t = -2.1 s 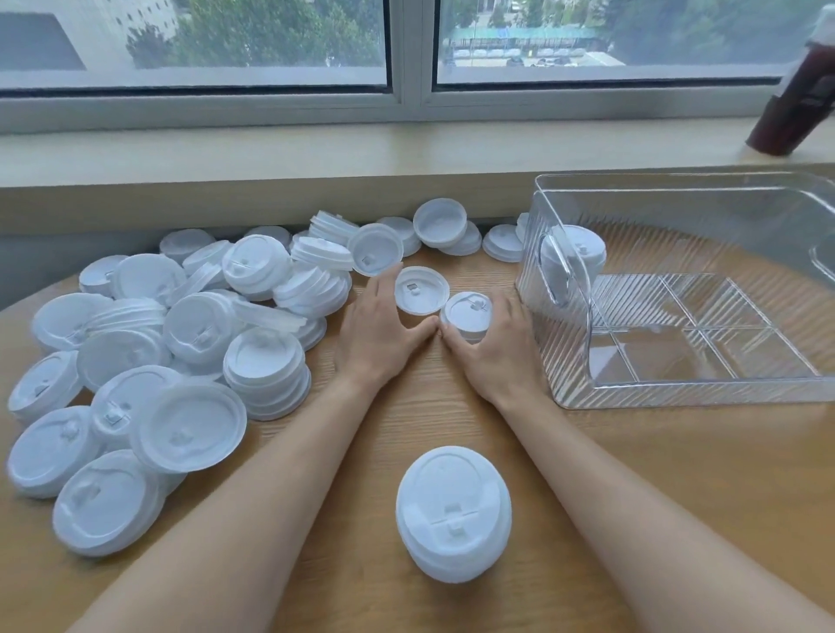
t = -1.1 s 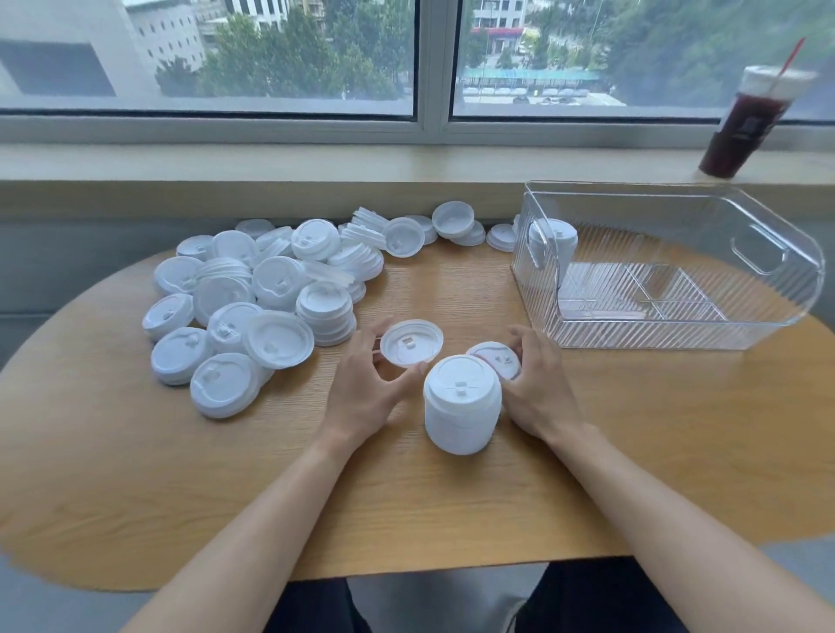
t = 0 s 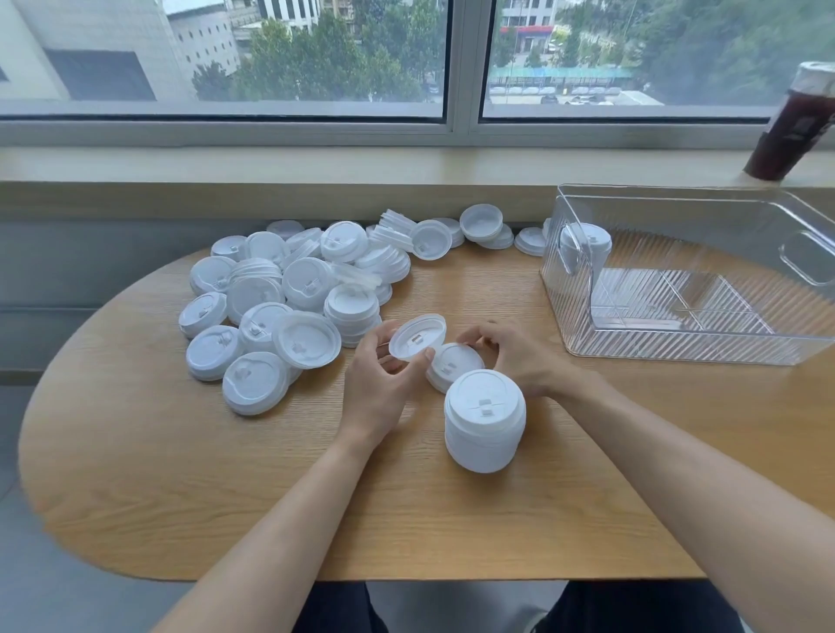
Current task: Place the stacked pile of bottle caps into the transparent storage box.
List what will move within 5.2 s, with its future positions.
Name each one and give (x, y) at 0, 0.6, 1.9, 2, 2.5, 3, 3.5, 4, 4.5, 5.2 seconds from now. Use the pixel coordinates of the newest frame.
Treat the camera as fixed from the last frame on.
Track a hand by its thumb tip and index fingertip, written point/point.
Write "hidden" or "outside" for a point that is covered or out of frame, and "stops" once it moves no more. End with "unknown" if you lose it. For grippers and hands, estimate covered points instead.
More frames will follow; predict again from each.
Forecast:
white plastic cup lid: (417, 337) (418, 336) (485, 356) (486, 373) (486, 393) (473, 362) (487, 390) (479, 374) (488, 397) (485, 395)
short stack of white lids: (455, 364) (491, 385) (493, 405) hidden hidden hidden hidden hidden hidden hidden
left hand: (430, 352)/(400, 326) (430, 351)/(398, 322) (489, 398)/(464, 328) (491, 411)/(469, 343) (504, 448)/(487, 352) (490, 401)/(473, 335) (505, 438)/(495, 364) (500, 423)/(479, 349) (511, 448)/(491, 365) (482, 428)/(467, 368)
right hand: (458, 392)/(456, 348) (507, 423)/(482, 349) (523, 371)/(522, 320) (505, 430)/(524, 337) (474, 456)/(497, 383) (474, 460)/(499, 387) (476, 457)/(499, 387) (475, 457)/(501, 388) (477, 458)/(500, 392) (506, 406)/(493, 370)

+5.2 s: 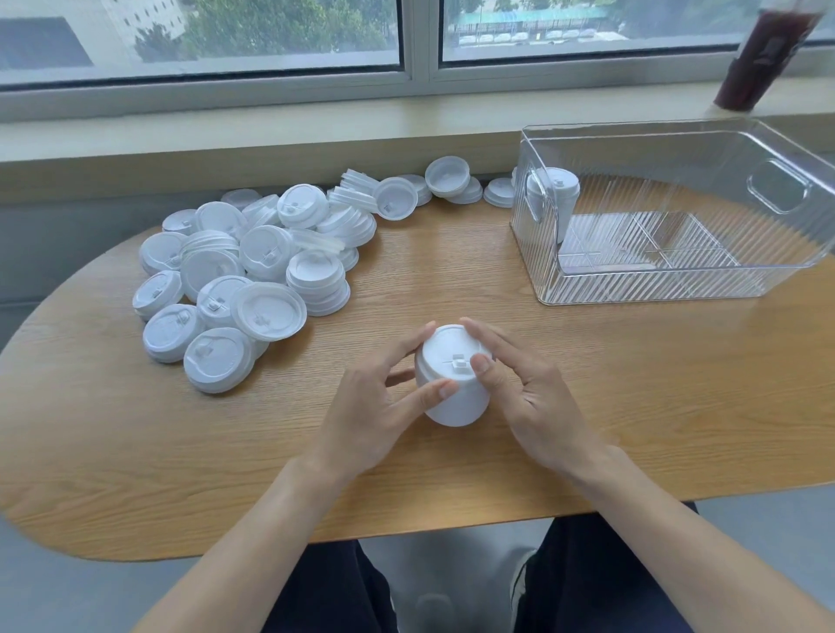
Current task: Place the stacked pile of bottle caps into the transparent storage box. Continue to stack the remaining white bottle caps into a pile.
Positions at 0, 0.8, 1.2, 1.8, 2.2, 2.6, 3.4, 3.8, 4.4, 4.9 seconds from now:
tall stack of white lids: (454, 375) (455, 381) (456, 383) (520, 338) (655, 185) (607, 209) (598, 208) stops
left hand: (451, 383)/(434, 325) (462, 399)/(433, 334) (466, 420)/(441, 336) (513, 392)/(474, 293) (511, 322)/(504, 291) (513, 294)/(501, 266) (509, 293)/(497, 268) (458, 323)/(451, 300) (256, 415)/(255, 389) (238, 380)/(182, 342)
right hand: (473, 360)/(461, 325) (462, 363)/(456, 327) (457, 371)/(458, 330) (492, 395)/(531, 309) (616, 230)/(668, 179) (587, 245)/(611, 216) (605, 225)/(639, 189) (532, 290)/(537, 279) (331, 385)/(329, 353) (245, 340)/(290, 287)

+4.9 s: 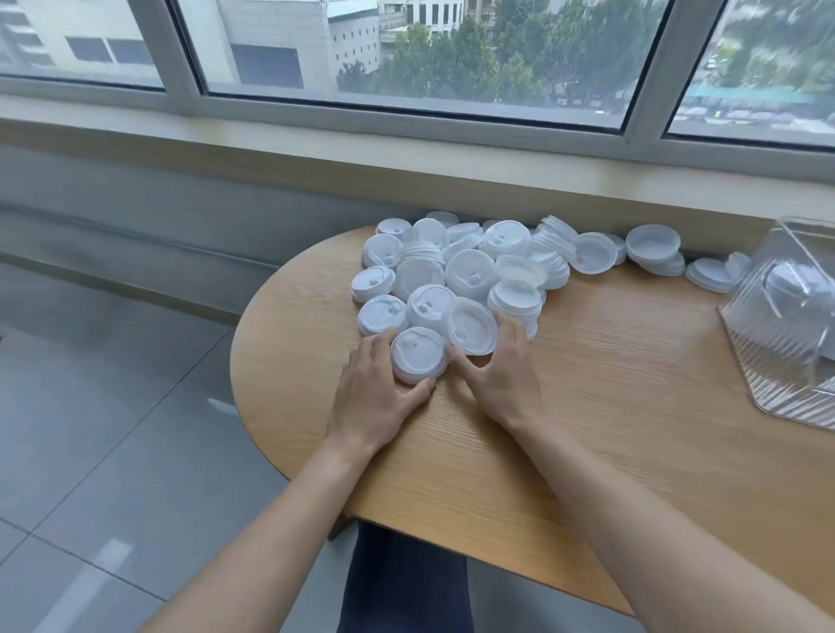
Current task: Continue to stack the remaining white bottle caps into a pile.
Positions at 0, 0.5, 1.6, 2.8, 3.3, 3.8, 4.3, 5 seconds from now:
short stack of white lids: (419, 354) (440, 368) (603, 411) (664, 443) (665, 444) (667, 443) (664, 442) (674, 443)
white plastic cup lid: (471, 326) (511, 351) (702, 410) (655, 422) (654, 425) (654, 418) (653, 427) (665, 432)
white plastic cup lid: hidden (480, 343) (577, 343) stops
left hand: (432, 379)/(395, 330) (451, 397)/(423, 344) (602, 438)/(595, 375) (655, 454)/(661, 389) (650, 456)/(668, 388) (671, 451)/(650, 387) (684, 461)/(645, 386) (663, 468)/(690, 400)
right hand: (447, 346)/(490, 310) (486, 375)/(529, 325) (670, 436)/(703, 373) (649, 466)/(672, 408) (654, 471)/(675, 396) (657, 470)/(676, 399) (646, 476)/(672, 402) (686, 468)/(698, 397)

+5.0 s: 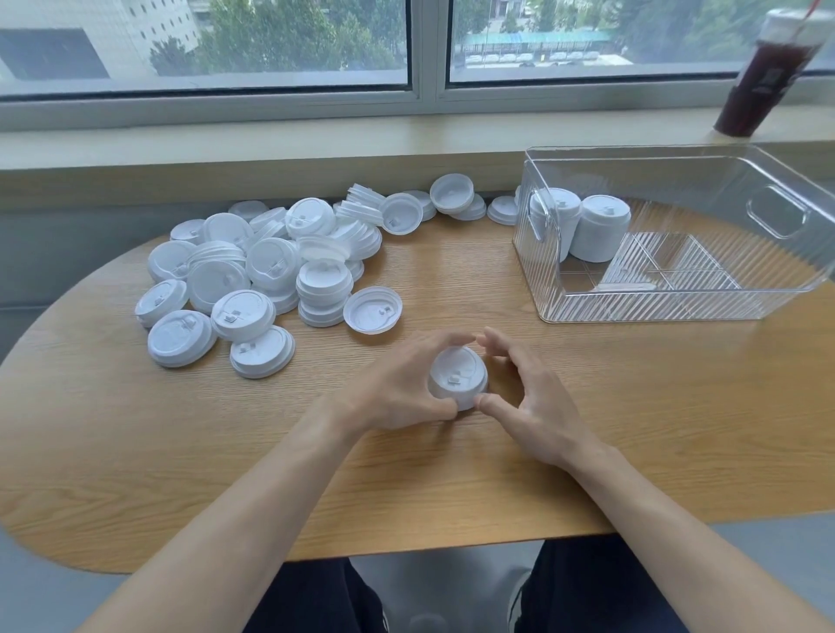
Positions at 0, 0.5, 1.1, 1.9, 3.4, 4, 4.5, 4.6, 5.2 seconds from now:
short stack of white lids: (458, 380) (453, 382) (445, 375) (445, 375) (445, 375) (444, 370) (437, 371) (435, 371) (420, 370)
white plastic cup lid: (372, 309) (372, 309) (372, 310) (401, 320) (440, 348) (444, 361) (435, 363) (435, 363) hidden
left hand: (461, 403)/(475, 335) (450, 400)/(440, 353) (381, 344)/(354, 308) (409, 345)/(375, 298) (455, 377)/(423, 327) (465, 390)/(430, 339) (449, 388)/(415, 336) (423, 371)/(398, 336) (346, 302)/(303, 268)
right hand: (475, 397)/(483, 329) (466, 389)/(467, 356) (440, 409)/(457, 337) (457, 358)/(460, 328) (486, 340)/(473, 325) (465, 365)/(462, 347) (455, 363)/(455, 343) (453, 357)/(451, 342) (421, 296)/(428, 277)

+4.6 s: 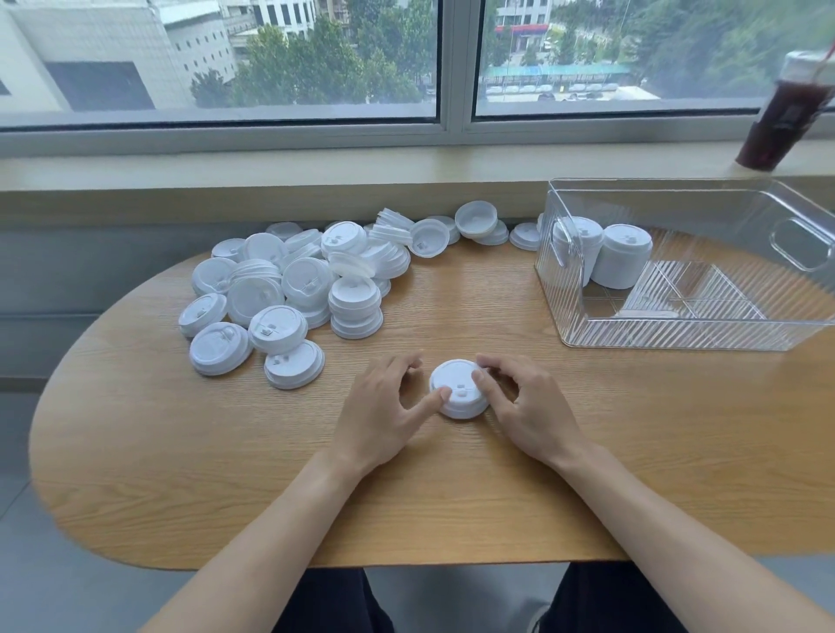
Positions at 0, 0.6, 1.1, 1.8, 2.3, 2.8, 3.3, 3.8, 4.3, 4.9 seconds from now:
short stack of white lids: (459, 389) (445, 387) (445, 387) (445, 387) (445, 387) (445, 387) (445, 387) (445, 387) (437, 393) (436, 393)
stack of white lids: (355, 301) (355, 301) (355, 293) (376, 299) (391, 335) (389, 341) (389, 347) stops
short stack of white lids: (388, 260) (388, 260) (386, 258) (415, 278) (441, 316) (441, 313) (470, 331) (443, 374) (439, 381) (438, 381)
left hand: (448, 388)/(423, 354) (374, 319)/(335, 286) (377, 302)/(337, 279) (396, 316)/(363, 294) (407, 355)/(376, 315) (418, 357)/(377, 312) (406, 367)/(380, 317) (394, 372)/(369, 326) (408, 364)/(374, 327) (406, 368)/(376, 322)
right hand: (477, 376)/(474, 361) (446, 316)/(452, 298) (376, 272)/(403, 249) (404, 292)/(435, 261) (471, 337)/(491, 314) (415, 327)/(455, 293) (448, 348)/(476, 311) (435, 404)/(453, 344) (437, 415)/(446, 353) (427, 394)/(446, 339)

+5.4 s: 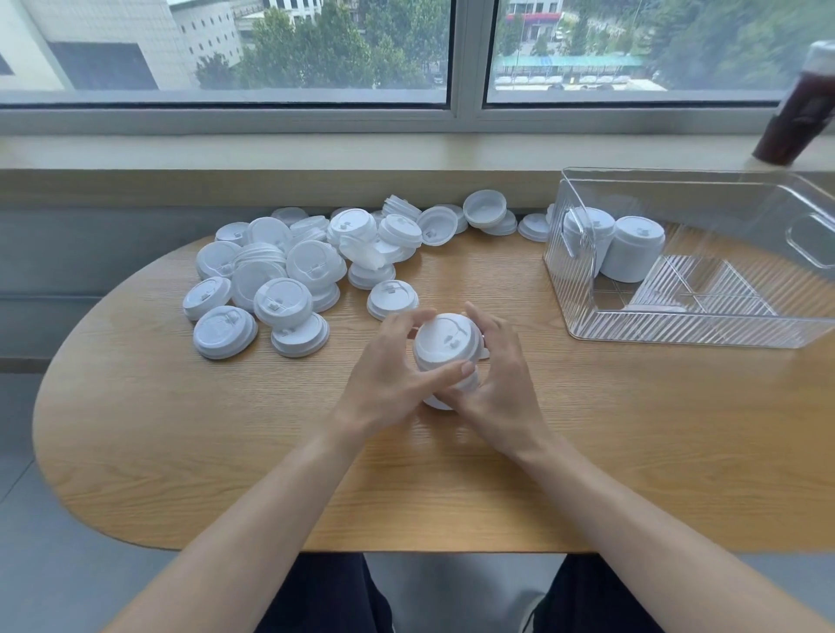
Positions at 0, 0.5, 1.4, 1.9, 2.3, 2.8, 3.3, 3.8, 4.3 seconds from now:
short stack of white lids: (440, 398) (440, 398) (440, 398) (440, 398) (440, 398) (444, 380) (443, 383) (437, 376) (435, 384)
stack of white lids: (446, 345) (419, 331) (450, 370) (453, 375) hidden hidden hidden hidden hidden
few nested white lids: (472, 328) (472, 328) (472, 328) (472, 328) (476, 332) (480, 317) (446, 366) (438, 363) (437, 361)
few nested white lids: hidden (492, 349) (487, 338) (441, 341) (452, 358) (444, 368) hidden hidden hidden
left hand: (471, 366)/(437, 313) (437, 356)/(410, 301) (457, 403)/(445, 330) (459, 363)/(438, 317) (481, 376)/(437, 336) (467, 390)/(430, 349) (405, 387)/(390, 353) (385, 338)/(371, 304) (409, 315)/(376, 287)
right hand: (426, 383)/(465, 311) (469, 378)/(503, 320) (486, 367)/(499, 318) (483, 355)/(486, 313) (466, 355)/(488, 313) (474, 344)/(493, 300) (449, 392)/(448, 337) (433, 398)/(442, 328) (449, 350)/(455, 318)

